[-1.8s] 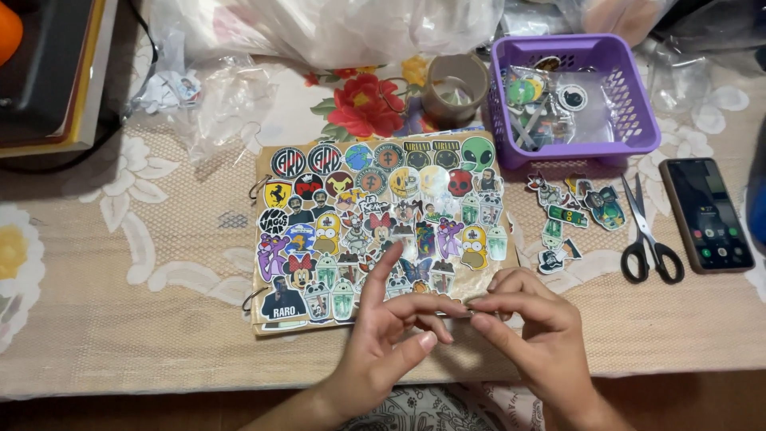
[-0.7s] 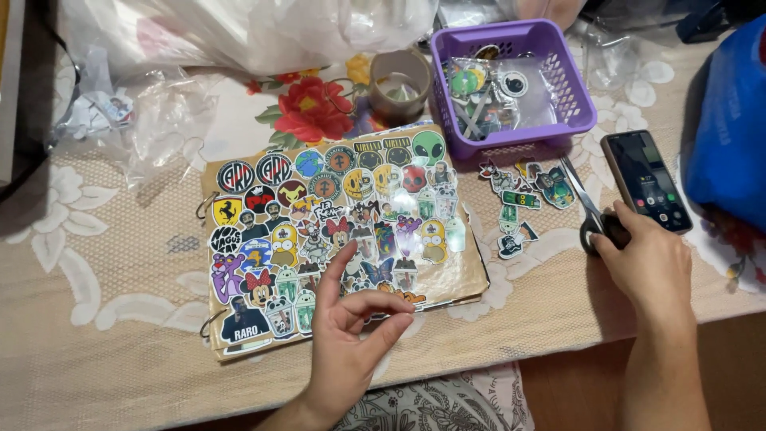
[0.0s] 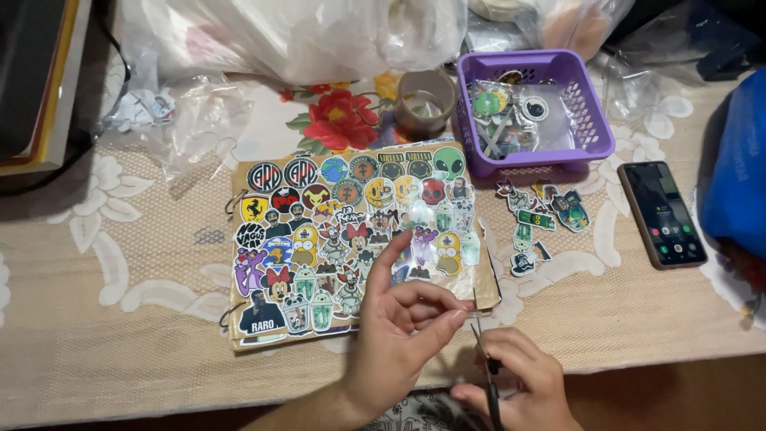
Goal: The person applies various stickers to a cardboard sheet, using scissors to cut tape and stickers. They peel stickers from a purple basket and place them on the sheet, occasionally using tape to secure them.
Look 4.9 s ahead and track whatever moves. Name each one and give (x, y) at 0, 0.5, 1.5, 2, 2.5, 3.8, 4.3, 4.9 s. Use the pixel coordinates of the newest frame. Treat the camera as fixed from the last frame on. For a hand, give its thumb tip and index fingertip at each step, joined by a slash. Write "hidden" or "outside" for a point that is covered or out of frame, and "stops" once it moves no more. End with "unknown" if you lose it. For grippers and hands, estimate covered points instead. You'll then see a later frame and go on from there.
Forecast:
black-handled scissors: (487, 365) (482, 358) (486, 367) (599, 287) (621, 251) stops
brown cartoon character sticker: hidden hidden hidden hidden hidden (542, 206) (547, 198) (427, 329)
left hand: (463, 318)/(410, 235) (460, 315)/(410, 234) (455, 325)/(441, 244) (417, 291)/(384, 220) (380, 270)/(326, 202) (375, 268)/(323, 198) (375, 276)/(321, 203) (416, 327)/(354, 273)
right hand: (453, 395)/(482, 355) (448, 383)/(476, 362) (512, 429)/(497, 427) (566, 313)/(595, 268) (552, 240)/(556, 224) (525, 217)/(536, 197) (537, 211)/(536, 201) (453, 322)/(442, 317)

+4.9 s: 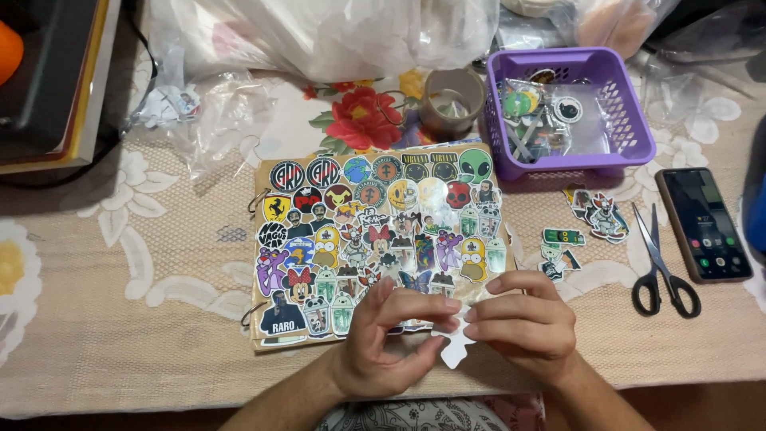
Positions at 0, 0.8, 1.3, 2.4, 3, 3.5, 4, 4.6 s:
brown cartoon character sticker: (456, 342) (495, 295) (456, 290) (450, 289) (450, 293) (472, 288) stops
left hand: (443, 338)/(384, 283) (428, 304)/(347, 225) (417, 288)/(357, 212) (419, 288)/(359, 214) (428, 297)/(424, 229) (442, 306)/(437, 241) (438, 301)/(424, 237) (424, 286)/(397, 223)
right hand: (483, 335)/(470, 329) (503, 293)/(503, 284) (472, 290)/(467, 275) (471, 286)/(473, 274) (476, 308)/(459, 290) (481, 304)/(469, 294) (544, 264)/(560, 245) (559, 121)/(580, 73)

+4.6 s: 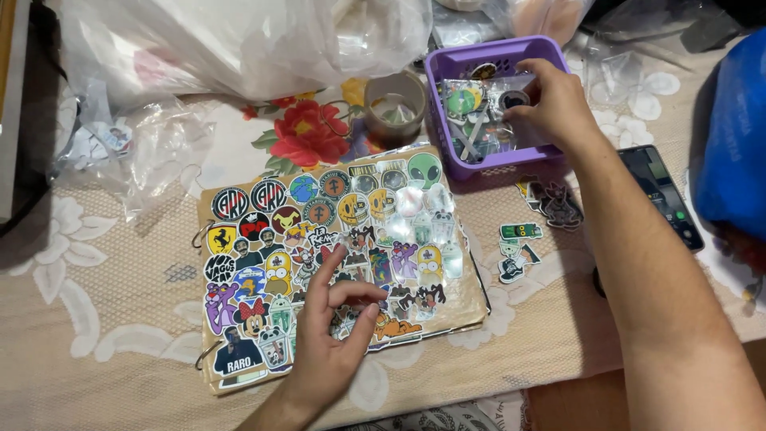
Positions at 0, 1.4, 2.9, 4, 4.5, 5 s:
ring-bound cardboard sticker album: (339, 265) (339, 265) (339, 265) (339, 265) (340, 267) (345, 280)
round black and white sticker: (513, 103) (421, 354) (461, 295) (464, 301) (464, 301) (419, 270)
left hand: (376, 308)/(342, 245) (408, 381)/(405, 385) (408, 338)/(359, 312) (355, 363)/(329, 337) (410, 345)/(438, 317) (361, 329)/(338, 314)
right hand: (504, 117)/(518, 66) (437, 349)/(418, 341) (470, 293)/(470, 285) (478, 331)/(478, 313) (488, 338)/(472, 324) (526, 314)/(528, 314)

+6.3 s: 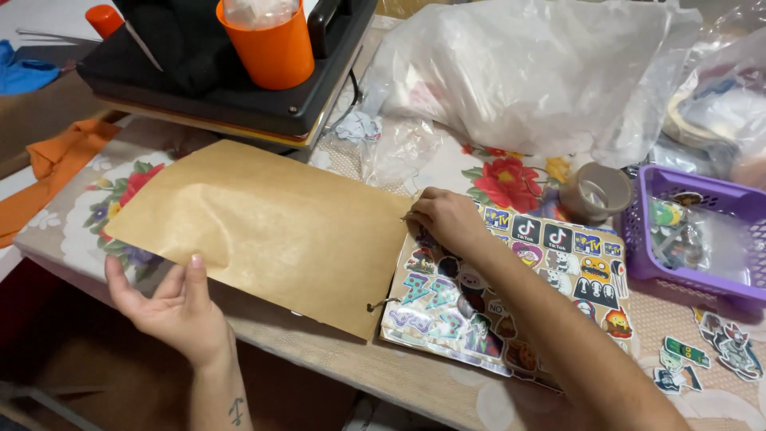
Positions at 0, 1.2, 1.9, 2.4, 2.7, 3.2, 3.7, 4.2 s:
ring-bound cardboard sticker album: (467, 278) outside (519, 290) (494, 284) (499, 293) (495, 309) (500, 297) (493, 291)
left hand: (193, 259)/(116, 263) (605, 304)/(531, 208) (522, 251)/(491, 215) (457, 237)/(433, 215) (420, 236)/(396, 216) (337, 213)/(274, 183) (423, 196)/(394, 153) (428, 238)/(409, 162)
right hand: (411, 213)/(413, 217) outside (433, 146)/(447, 147) (675, 355)/(694, 312) (654, 350)/(607, 324) (626, 338)/(597, 329) (615, 321)/(603, 298) (499, 262)/(489, 250)

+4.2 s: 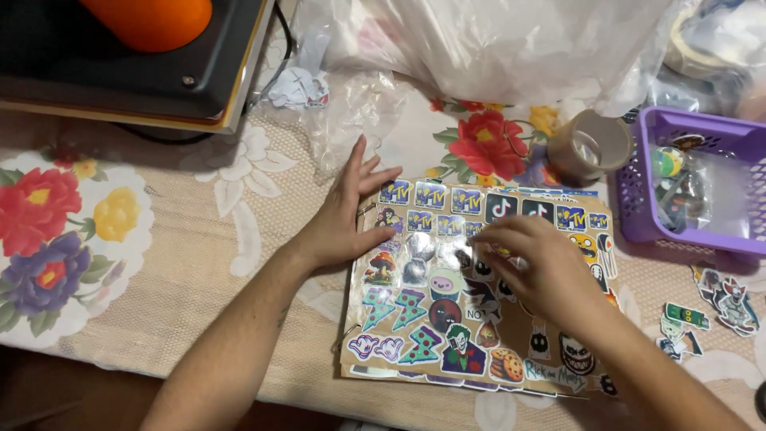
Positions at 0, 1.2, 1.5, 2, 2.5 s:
right hand: (484, 254)/(471, 240) (425, 214)/(422, 212) (423, 205)/(424, 203) (429, 203)/(433, 186) (436, 206)/(435, 184)

